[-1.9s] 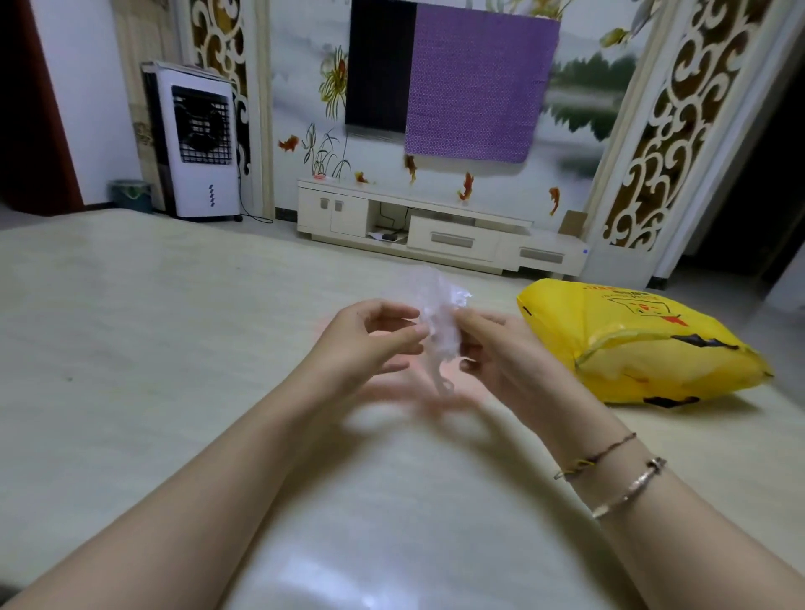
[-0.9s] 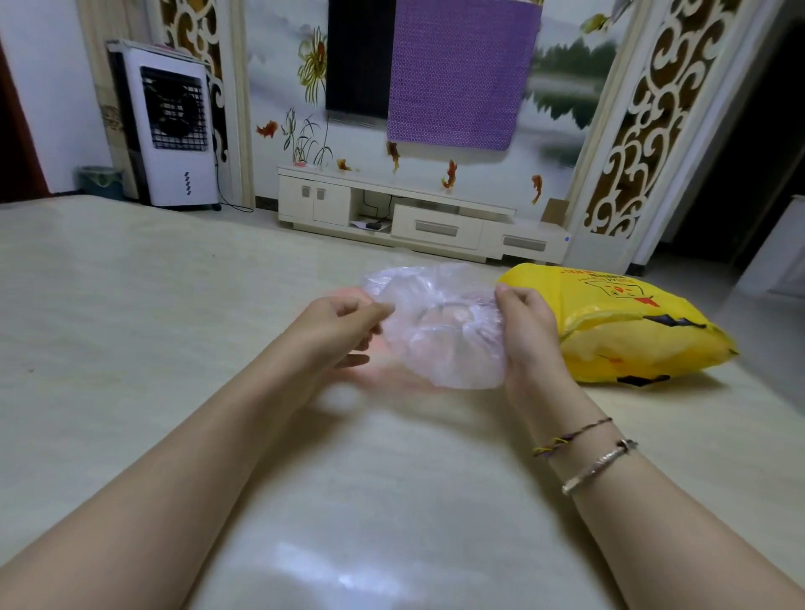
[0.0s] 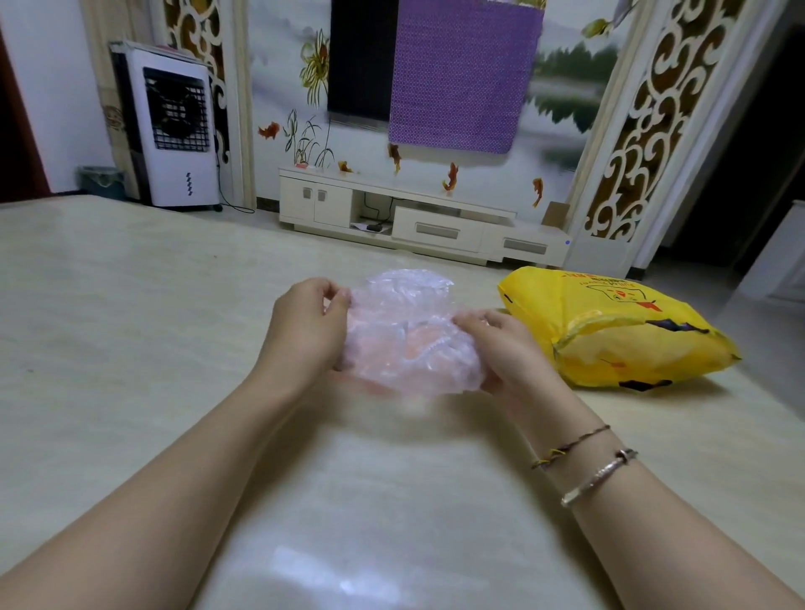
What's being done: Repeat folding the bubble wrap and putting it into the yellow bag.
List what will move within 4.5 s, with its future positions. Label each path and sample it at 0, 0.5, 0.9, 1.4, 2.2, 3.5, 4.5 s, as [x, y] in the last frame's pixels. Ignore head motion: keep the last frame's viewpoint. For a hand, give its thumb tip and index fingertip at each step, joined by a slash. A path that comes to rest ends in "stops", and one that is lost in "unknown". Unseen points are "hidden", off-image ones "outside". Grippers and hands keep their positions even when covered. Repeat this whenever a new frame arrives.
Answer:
translucent plastic wrap piece: [410, 350] [394, 363] [399, 375] [387, 374] [397, 372] [400, 359] [382, 370]
left hand: [340, 285]/[349, 305] [325, 321]/[312, 337] [398, 367]/[392, 354] [379, 394]/[363, 338] [381, 406]/[381, 356] [427, 329]/[411, 320] [362, 347]/[367, 350]
right hand: [451, 318]/[452, 326] [458, 347]/[452, 328] [410, 367]/[410, 327] [401, 392]/[418, 340] [437, 366]/[426, 369] [457, 320]/[454, 314] [400, 390]/[389, 394]

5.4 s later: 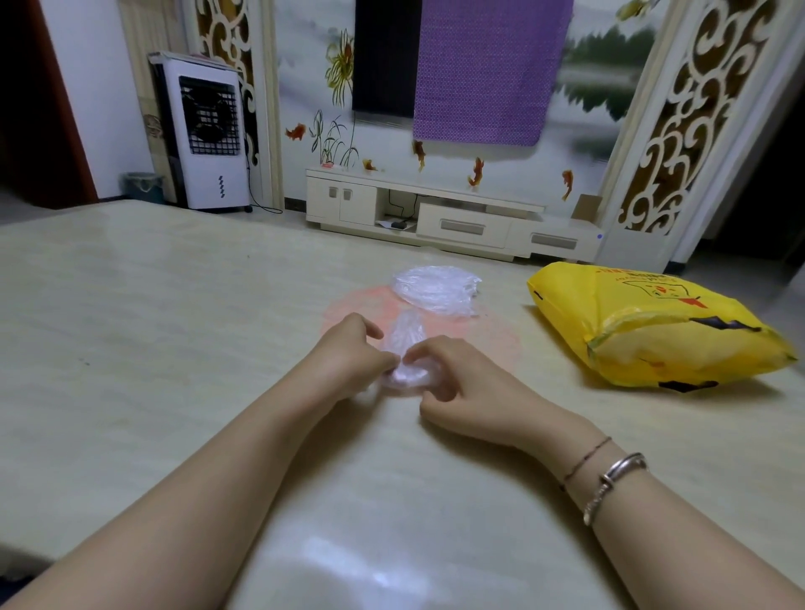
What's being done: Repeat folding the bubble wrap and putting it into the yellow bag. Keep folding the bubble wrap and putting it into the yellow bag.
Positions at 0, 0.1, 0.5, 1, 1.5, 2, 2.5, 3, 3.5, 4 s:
translucent plastic wrap piece: [407, 355] [406, 355] [422, 359] [411, 360] [413, 366] [561, 345] [607, 341] hidden hidden hidden
yellow printed bag: [654, 326] [654, 326] [654, 326] [654, 326] [654, 326] [654, 326] [650, 325] [635, 321] [642, 322] [642, 322]
left hand: [394, 352]/[381, 330] [393, 353]/[383, 330] [429, 387]/[418, 353] [392, 339]/[395, 358] [389, 352]/[387, 361] [558, 324]/[532, 322] [573, 343]/[572, 345] [587, 351]/[585, 349] [459, 335]/[463, 331] [367, 314]/[370, 314]
right hand: [428, 394]/[403, 358] [425, 388]/[404, 359] [439, 374]/[428, 353] [433, 341]/[440, 368] [430, 356]/[436, 354] [601, 365]/[610, 353] [633, 349]/[608, 340] [612, 368]/[583, 349] [582, 341]/[535, 330] [434, 305]/[428, 318]

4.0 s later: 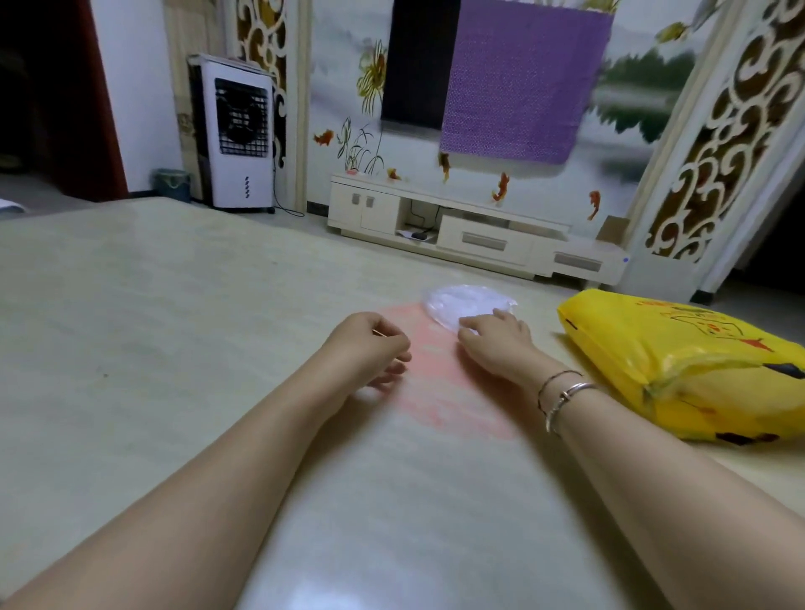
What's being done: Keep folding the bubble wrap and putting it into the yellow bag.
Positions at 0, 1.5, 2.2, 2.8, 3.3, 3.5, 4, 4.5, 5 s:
translucent plastic wrap piece: [468, 308] [490, 377] [459, 358] [450, 402] [456, 407] [458, 405] [472, 418] [473, 407] [470, 381]
left hand: [402, 338]/[406, 339] [446, 287]/[433, 318] [420, 298]/[411, 311] [414, 345]/[397, 305] [462, 436]/[437, 359] [462, 425]/[440, 356] [473, 461]/[450, 392] [441, 384]/[441, 390] [423, 361]/[414, 372]
right hand: [469, 330]/[461, 343] [519, 313]/[527, 334] [507, 354]/[504, 367] [515, 355]/[501, 327] [471, 419]/[485, 366] [473, 415]/[484, 358] [521, 446]/[489, 402] [492, 441]/[488, 394] [512, 366]/[511, 389]

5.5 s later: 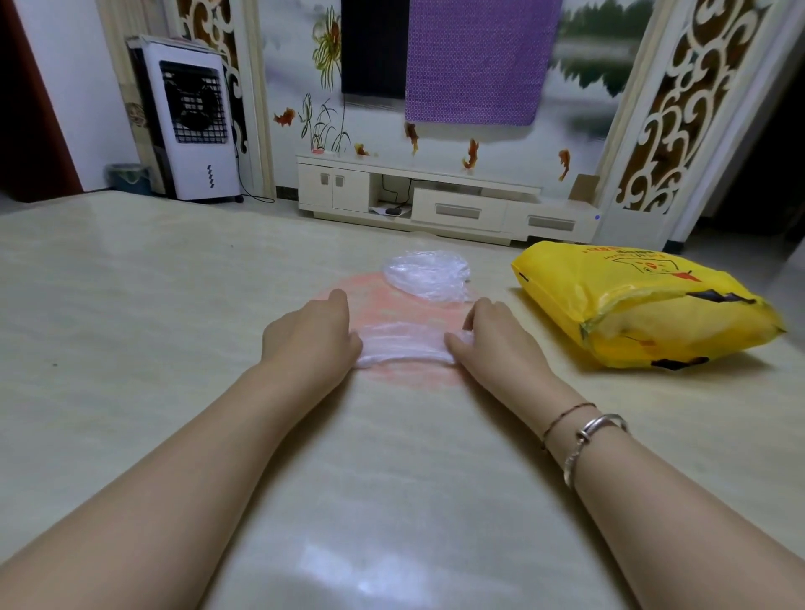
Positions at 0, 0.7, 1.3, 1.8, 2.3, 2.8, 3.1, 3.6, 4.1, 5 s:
translucent plastic wrap piece: [402, 345] [419, 340] [387, 342] [389, 338] [386, 333] [383, 336] [398, 340] [385, 338] [386, 335] [643, 328]
yellow printed bag: [643, 304] [643, 304] [643, 304] [643, 304] [643, 304] [643, 304] [643, 304] [643, 304] [643, 304] [663, 302]
left hand: [344, 320]/[336, 313] [431, 329]/[430, 301] [346, 322]/[336, 268] [362, 330]/[381, 336] [367, 338]/[361, 316] [371, 325]/[359, 305] [417, 343]/[389, 300] [359, 337]/[371, 340] [360, 324]/[360, 325] [598, 330]/[579, 328]
right hand: [448, 328]/[470, 318] [475, 283]/[480, 283] [425, 372]/[408, 360] [411, 352]/[414, 372] [411, 326]/[425, 316] [399, 363]/[386, 340] [415, 354]/[404, 360] [399, 322]/[406, 328] [402, 323]/[410, 326] [657, 337]/[648, 318]

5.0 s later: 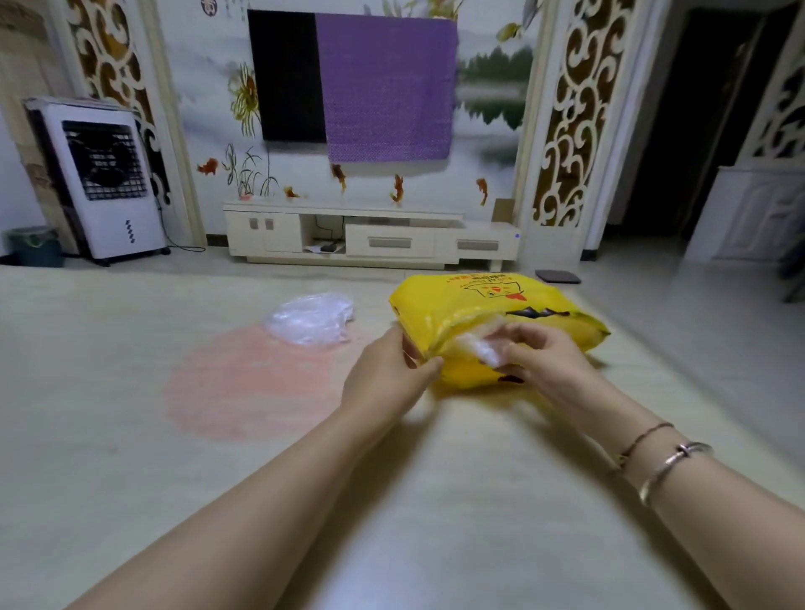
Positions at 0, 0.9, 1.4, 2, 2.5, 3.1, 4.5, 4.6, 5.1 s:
translucent plastic wrap piece: hidden hidden [284, 317] [252, 321] [239, 350] [242, 355] [237, 395] [222, 385] [285, 407]
left hand: [439, 357]/[420, 358] [414, 378]/[409, 368] [204, 379]/[218, 377] [200, 361]/[207, 351] [214, 345]/[219, 337] [240, 349]/[251, 340] [194, 338]/[194, 341] [168, 323]/[169, 328] [215, 354]/[210, 366]
right hand: [493, 356]/[482, 340] [516, 389]/[456, 357] [315, 351]/[289, 349] [283, 314]/[271, 323] [275, 335]/[257, 320] [250, 338]/[246, 325] [266, 355]/[284, 381] [280, 375]/[289, 397] [332, 345]/[336, 364]

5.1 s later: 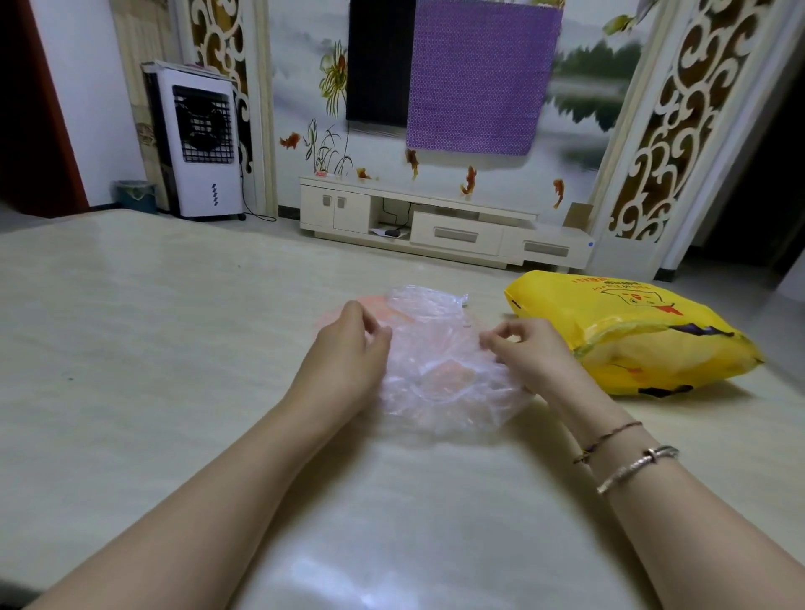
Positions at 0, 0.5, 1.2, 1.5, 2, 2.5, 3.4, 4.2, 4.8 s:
translucent plastic wrap piece: [440, 380] [439, 397] [443, 396] [444, 394] [461, 397] [459, 382] [432, 380] [436, 353] [421, 373]
left hand: [383, 319]/[375, 330] [398, 329]/[395, 321] [478, 431]/[427, 348] [462, 428]/[424, 344] [445, 422]/[440, 397] [436, 396]/[435, 386] [383, 347]/[371, 354] [437, 345]/[433, 326] [376, 358]/[369, 313]
right hand: [479, 328]/[481, 347] [473, 328]/[471, 334] [457, 383]/[442, 352] [455, 396]/[457, 345] [493, 428]/[476, 387] [499, 380]/[487, 377] [477, 358]/[494, 355] [510, 315]/[518, 315] [462, 395]/[452, 386]

